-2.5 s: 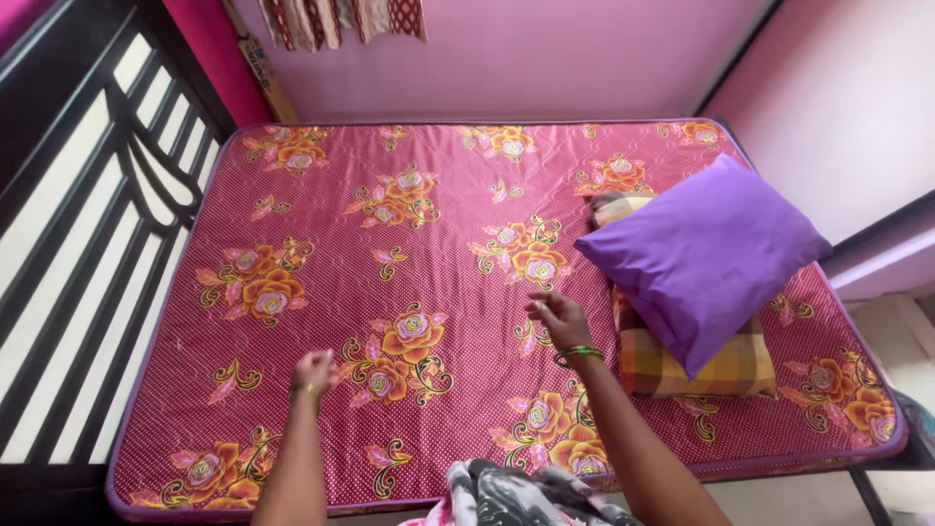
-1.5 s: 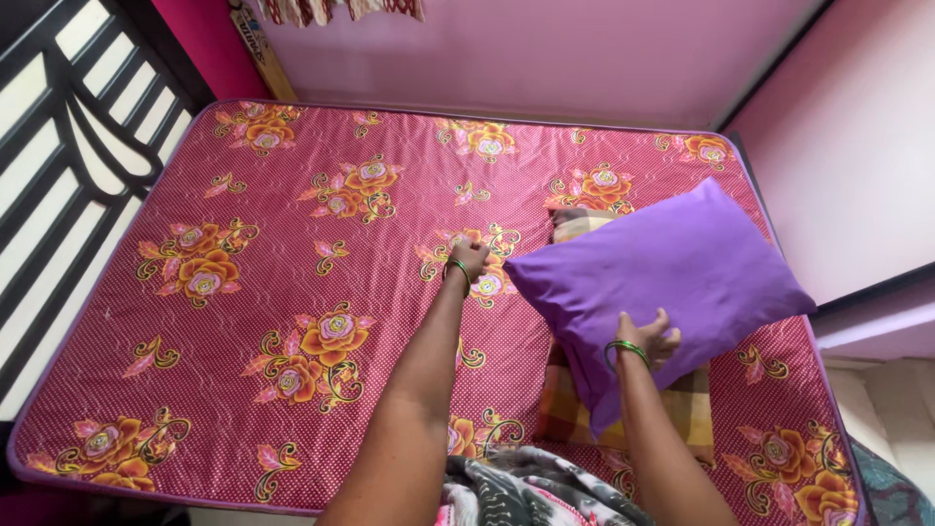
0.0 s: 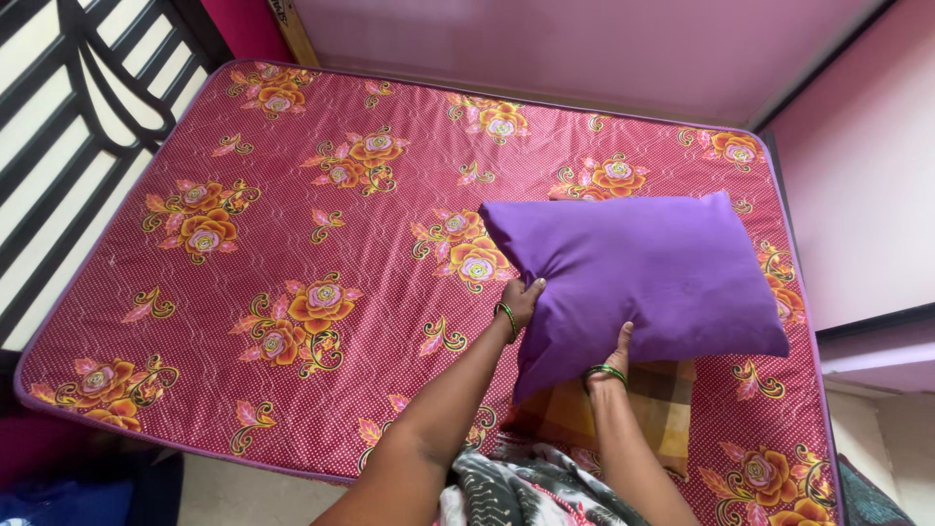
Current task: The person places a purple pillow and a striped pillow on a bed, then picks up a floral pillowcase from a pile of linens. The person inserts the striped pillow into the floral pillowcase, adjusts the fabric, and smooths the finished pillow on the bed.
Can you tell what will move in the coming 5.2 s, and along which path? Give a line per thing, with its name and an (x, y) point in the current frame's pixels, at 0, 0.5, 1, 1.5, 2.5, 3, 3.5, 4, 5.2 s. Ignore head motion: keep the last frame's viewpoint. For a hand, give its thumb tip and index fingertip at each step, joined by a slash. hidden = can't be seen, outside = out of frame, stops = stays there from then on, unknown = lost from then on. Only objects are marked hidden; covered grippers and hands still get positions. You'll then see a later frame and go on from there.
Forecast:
purple pillow: (631, 281) (536, 275) (408, 268) (275, 270) (183, 266) (222, 269) (216, 261) stops
left hand: (543, 280)/(533, 302) (458, 277)/(448, 299) (318, 285)/(321, 303) (201, 290)/(215, 303) (72, 305)/(86, 313) (93, 341)/(107, 346) (123, 312)/(140, 310) (150, 297)/(172, 294) (294, 353)/(309, 353)
right hand: (632, 321)/(603, 319) (553, 329)/(527, 313) (435, 327)/(416, 305) (328, 304)/(308, 295) (187, 294)/(190, 309) (190, 309)/(200, 314) (191, 292)/(211, 287) (252, 277)/(255, 272) (423, 357)/(423, 360)

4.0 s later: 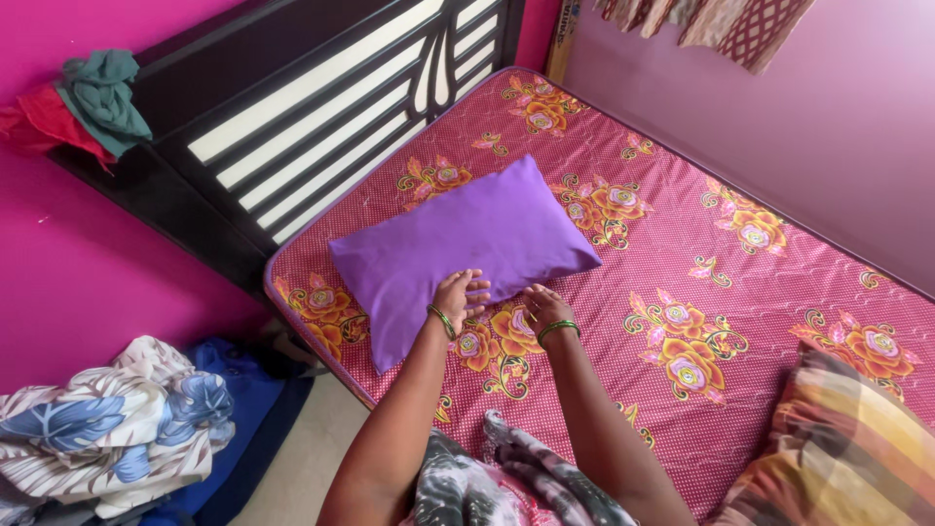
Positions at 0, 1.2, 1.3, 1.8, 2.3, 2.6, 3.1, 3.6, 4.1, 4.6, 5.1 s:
yellow and brown striped pillow: (840, 460) (840, 460) (840, 460) (840, 460) (840, 460) (863, 504) (856, 487) (864, 495) (851, 519) (696, 470) (527, 355)
left hand: (467, 271)/(479, 275) (568, 383)/(578, 388) (593, 386)/(603, 392) (718, 420)/(721, 424) (753, 458)/(751, 467) (754, 484)/(726, 473) (749, 500)/(687, 467) (773, 492)/(717, 469) (723, 454)/(698, 463) (563, 411)/(568, 417) (402, 380)/(417, 402)
right hand: (536, 288)/(535, 283) (682, 452)/(678, 453) (710, 462)/(706, 463) (875, 516)/(875, 521) outside outside outside outside outside (825, 446)/(806, 459) (613, 334)/(623, 373)

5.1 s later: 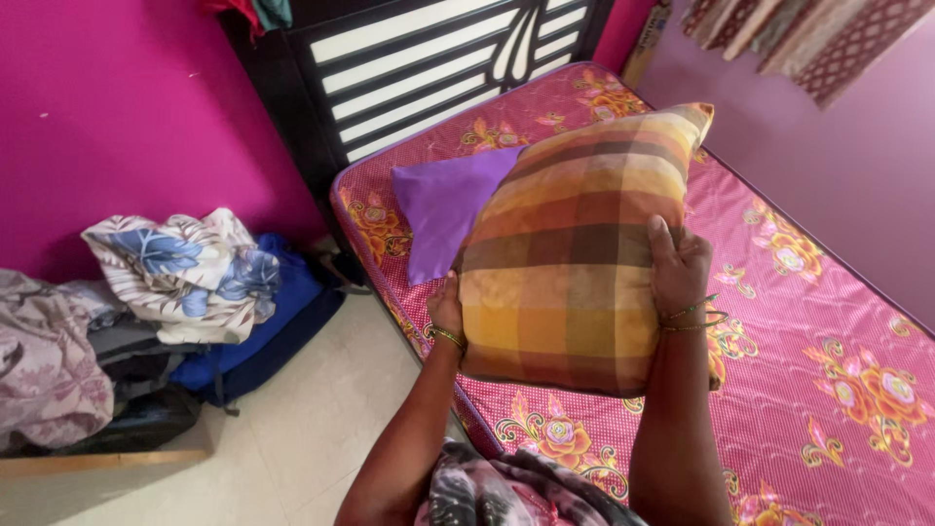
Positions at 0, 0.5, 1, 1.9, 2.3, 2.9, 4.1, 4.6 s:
yellow and brown striped pillow: (573, 256) (495, 209) (491, 182) (502, 184) (499, 184) (491, 184) (505, 163) (505, 163)
left hand: (452, 275)/(460, 297) (392, 229)/(404, 251) (406, 178)/(413, 202) (446, 190)/(441, 206) (446, 203)/(425, 199) (460, 219)/(441, 210) (248, 242)/(249, 247) (229, 236)/(227, 242)
right hand: (658, 224)/(658, 257) (556, 141)/(567, 166) (556, 134)/(553, 145) (506, 187)/(542, 167) (512, 200)/(537, 178) (513, 241)/(521, 219) (296, 234)/(300, 222) (285, 216)/(292, 208)

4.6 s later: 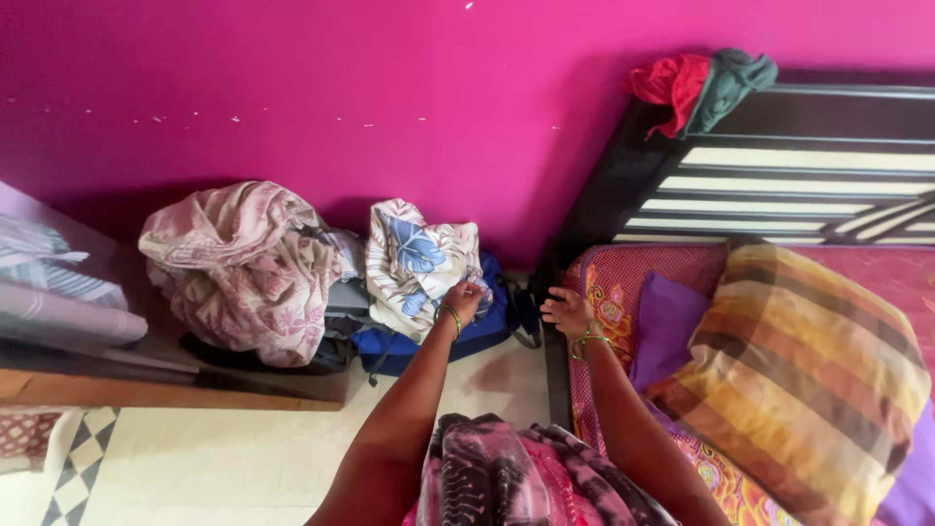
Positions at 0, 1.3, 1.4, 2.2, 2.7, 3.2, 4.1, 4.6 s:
grey patterned cloth: (343, 256) (343, 256) (343, 256) (343, 256) (362, 241) (366, 206) (454, 191) (461, 171)
left hand: (487, 289)/(480, 290) (407, 254)/(402, 258) (395, 251)/(389, 253) (383, 243)/(375, 224) (369, 254)/(361, 246) (373, 225)/(371, 202) (406, 215)/(382, 185) (405, 258)/(393, 239)
right hand: (546, 302)/(550, 292) (480, 243)/(481, 237) (469, 242)/(470, 236) (438, 243)/(441, 238) (450, 253)/(452, 250) (418, 255)/(430, 238) (483, 190)/(487, 184) (497, 135)/(485, 121)

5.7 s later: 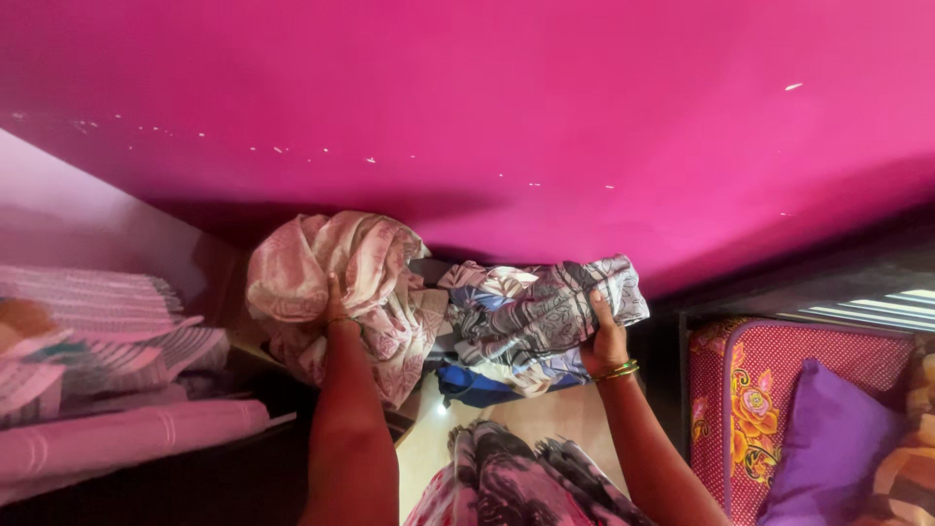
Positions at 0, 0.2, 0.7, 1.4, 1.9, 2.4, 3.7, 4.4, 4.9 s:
grey patterned cloth: (558, 310) (557, 313) (566, 318) (718, 332) (823, 396) (809, 357) (654, 323) (661, 330) (698, 330)
pink and cream patterned sheet: (343, 300) (338, 301) (363, 298) (581, 312) (750, 352) (736, 355) (396, 294) (382, 329) (396, 341)
left hand: (324, 268)/(342, 274) (315, 272)/(333, 273) (354, 263)/(366, 250) (617, 266)/(611, 242) (846, 387)/(847, 353) (792, 369)/(774, 330) (344, 285)/(355, 266) (389, 299)/(366, 300) (496, 315)/(485, 297)
right hand: (596, 294)/(588, 278) (597, 297)/(590, 281) (606, 305)/(596, 292) (656, 360)/(669, 326) (709, 349)/(729, 326) (745, 337)/(754, 317) (718, 309)/(695, 286) (708, 309)/(692, 290) (748, 312)/(770, 299)

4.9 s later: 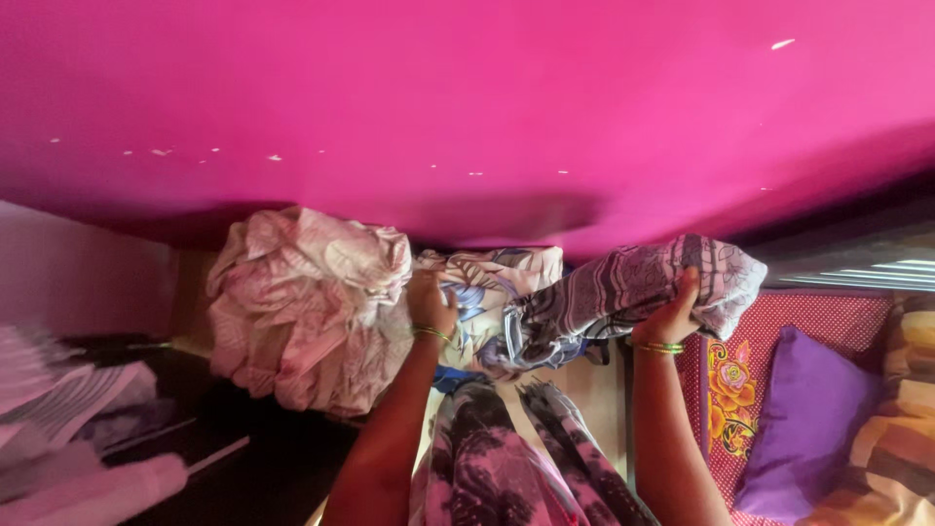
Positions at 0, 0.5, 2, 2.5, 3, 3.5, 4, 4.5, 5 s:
white and blue floral pillowcase: (479, 300) (482, 308) (649, 423) outside outside outside outside outside outside
grey patterned cloth: (640, 295) (650, 319) outside outside outside outside outside outside outside
left hand: (445, 288)/(433, 270) (456, 308)/(456, 305) (670, 362)/(672, 356) outside outside outside outside outside outside
right hand: (689, 275)/(713, 260) (713, 308)/(727, 297) outside outside outside outside outside outside outside

